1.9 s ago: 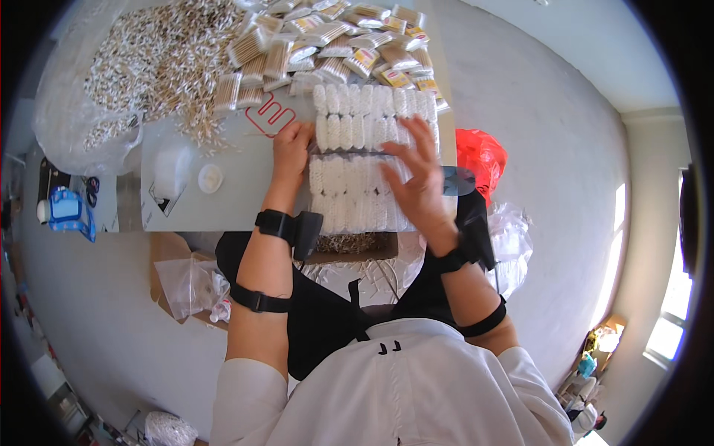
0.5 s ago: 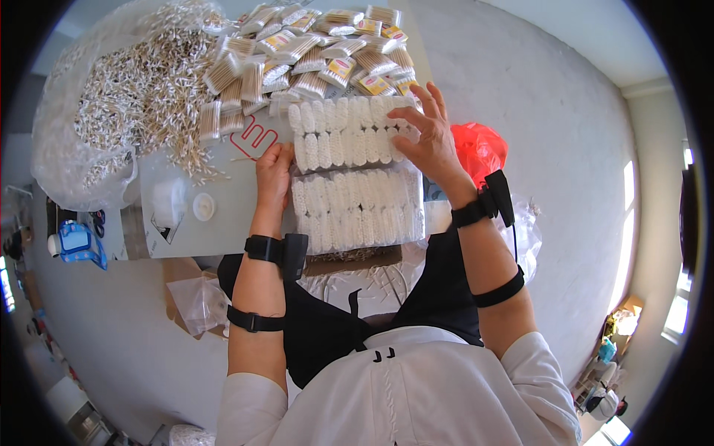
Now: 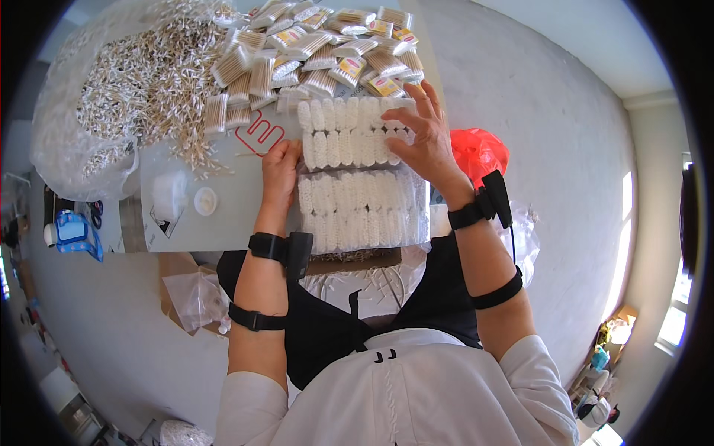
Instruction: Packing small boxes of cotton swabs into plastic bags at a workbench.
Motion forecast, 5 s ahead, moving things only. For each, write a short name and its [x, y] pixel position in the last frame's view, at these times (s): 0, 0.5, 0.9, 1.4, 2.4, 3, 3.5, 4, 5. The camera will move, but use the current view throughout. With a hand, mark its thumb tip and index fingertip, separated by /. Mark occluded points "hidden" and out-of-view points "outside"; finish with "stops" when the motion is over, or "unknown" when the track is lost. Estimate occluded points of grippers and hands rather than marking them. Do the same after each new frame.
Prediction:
clear zip bag filled with cotton swab packs: [363, 209] [363, 209] [363, 209] [363, 209] [363, 209] [363, 209] [363, 209] [352, 206] [397, 240]
left hand: [297, 140]/[302, 154] [299, 140]/[304, 155] [300, 139]/[305, 155] [302, 139]/[307, 155] [304, 138]/[312, 151] [306, 138]/[312, 153] [279, 174]/[285, 180] [287, 209]/[293, 196] [380, 256]/[362, 213]
right hand: [396, 140]/[388, 121] [382, 140]/[375, 121] [376, 140]/[369, 120] [361, 141]/[355, 121] [337, 140]/[332, 119] [324, 144]/[318, 120] [425, 202]/[432, 183] [382, 227]/[399, 196] [411, 183]/[407, 187]

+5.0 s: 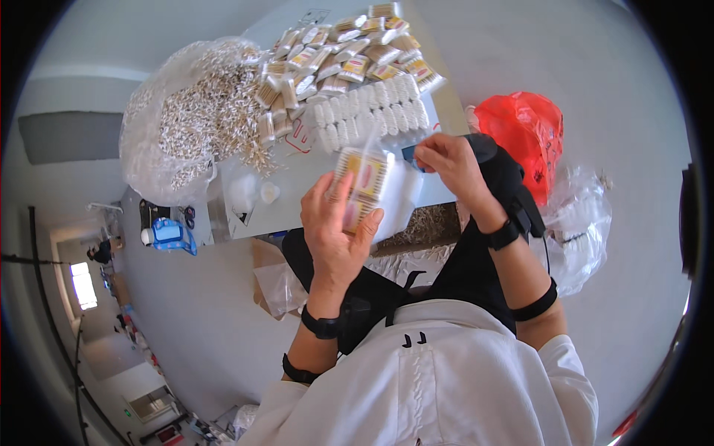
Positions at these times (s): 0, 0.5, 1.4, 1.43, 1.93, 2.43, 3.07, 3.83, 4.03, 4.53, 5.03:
clear zip bag filled with cotton swab packs: [373, 192] [379, 196] [338, 188] [340, 180] [372, 141] [370, 138] [354, 135] stops
clear zip bag filled with cotton swab packs: [369, 113] [369, 113] [419, 101] [431, 105] [412, 94] [419, 99] [411, 102] [422, 110] [414, 106] [432, 131] [441, 133]
left hand: [376, 213]/[346, 176] [371, 224]/[361, 215] [302, 183]/[299, 193] [303, 174]/[300, 184] [348, 140]/[343, 139] [330, 158]/[348, 133] [459, 162]/[429, 97] [449, 158]/[447, 121] [440, 147]/[440, 115] [427, 179]/[439, 158] [417, 178]/[422, 172]
right hand: [417, 151]/[418, 155] [311, 133]/[302, 134] [449, 65]/[451, 73] [459, 72]/[459, 78] [483, 71]/[459, 60] [447, 83]/[431, 90] [413, 57]/[406, 32] [414, 69]/[416, 60] [400, 52]/[410, 49] [445, 84]/[446, 69] [449, 63]/[457, 67]

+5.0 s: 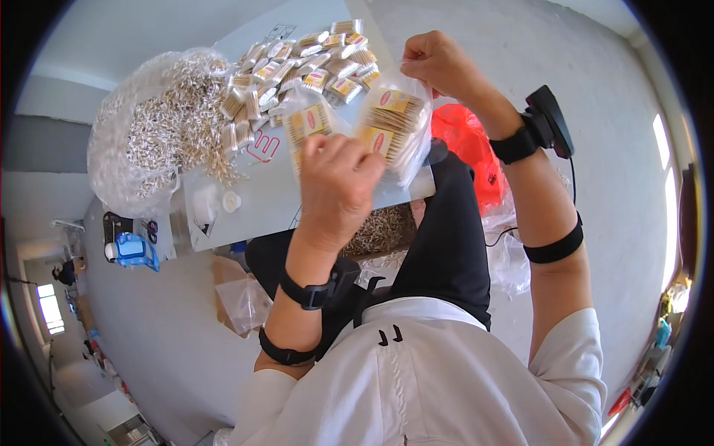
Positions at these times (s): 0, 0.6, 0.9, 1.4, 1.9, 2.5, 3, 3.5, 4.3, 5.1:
clear zip bag filled with cotton swab packs: [311, 125] [311, 125] [311, 125] [311, 125] [311, 125] [311, 125] [311, 125] [311, 125] [311, 125] [324, 138]
clear zip bag filled with cotton swab packs: [393, 127] [431, 138] [435, 141] [431, 148] [425, 145] [422, 154] [419, 162] [417, 161] [418, 160] [407, 152]
left hand: [372, 171]/[376, 165] [408, 141]/[425, 116] [425, 136]/[427, 128] [423, 155]/[420, 144] [377, 167]/[367, 166] [376, 165]/[364, 157] [403, 164]/[381, 136] [400, 172]/[378, 137] [383, 175]/[391, 169] [297, 121]/[289, 134]
right hand: [402, 69]/[408, 73] [431, 90]/[438, 90] [433, 100]/[434, 96] [430, 135]/[432, 107] [433, 109]/[439, 97] [417, 128]/[418, 117] [405, 131]/[409, 120] [400, 135]/[405, 123] [399, 164]/[407, 134] [398, 163]/[410, 135]

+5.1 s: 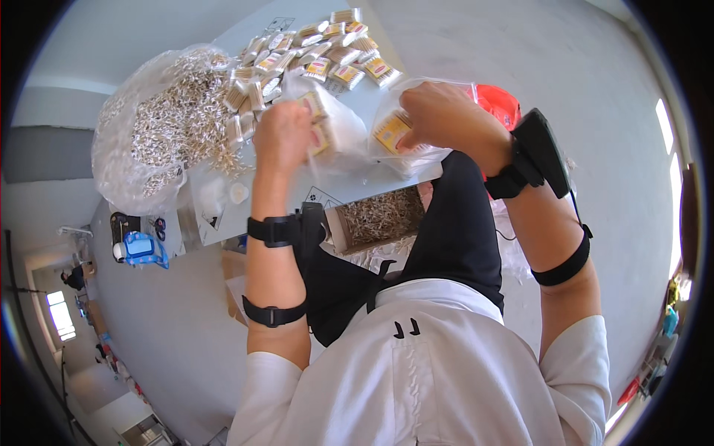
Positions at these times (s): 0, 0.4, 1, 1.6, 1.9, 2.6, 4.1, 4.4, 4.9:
clear zip bag filled with cotton swab packs: [328, 125] [252, 138] stops
clear zip bag filled with cotton swab packs: [413, 132] [415, 132] [423, 129] [428, 114] [417, 106] [420, 128] [405, 143] [408, 140] [412, 138]
left hand: [300, 109]/[294, 123] [226, 124]/[223, 132] [411, 179]/[415, 146] [423, 145]/[420, 146] [414, 138]/[409, 140] [429, 160]/[408, 137] [408, 130]/[378, 120] [409, 123]/[389, 121] [402, 113]/[385, 116]
right hand: [404, 145]/[414, 117] [410, 148]/[419, 120] [414, 127]/[415, 108] [448, 156]/[439, 150] [424, 137]/[437, 134] [429, 76]/[425, 60] [409, 113]/[416, 113] [414, 115]/[412, 113] [435, 149]/[431, 149]

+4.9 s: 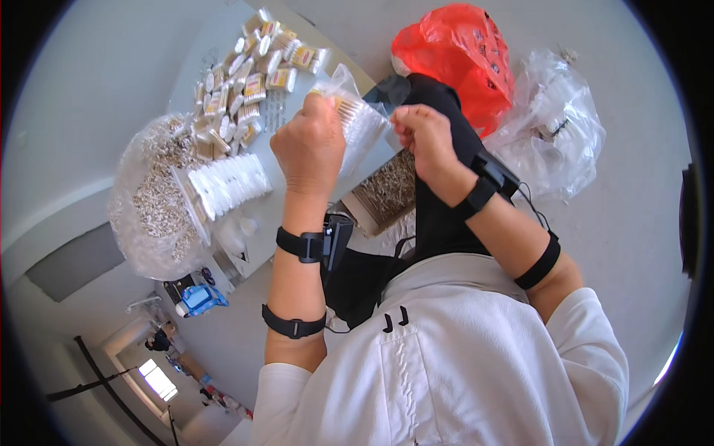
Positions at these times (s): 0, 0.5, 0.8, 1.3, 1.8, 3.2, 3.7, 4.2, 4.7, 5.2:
clear zip bag filled with cotton swab packs: [353, 120] [327, 126] [346, 129] [355, 130] [312, 139] [336, 138] [332, 139] [339, 139] stops
left hand: [329, 102]/[315, 114] [244, 128]/[253, 145] [290, 146]/[301, 157] [310, 150]/[323, 162] [241, 135]/[248, 148] [288, 161]/[295, 173] stops
right hand: [394, 112]/[391, 114] [361, 130]/[385, 74] [373, 125]/[388, 68] [372, 126]/[379, 65] [365, 148]/[363, 108] [373, 107]/[355, 95] [366, 116]/[347, 103] [357, 126]/[339, 117] [350, 132]/[331, 123] [349, 131]/[332, 122]

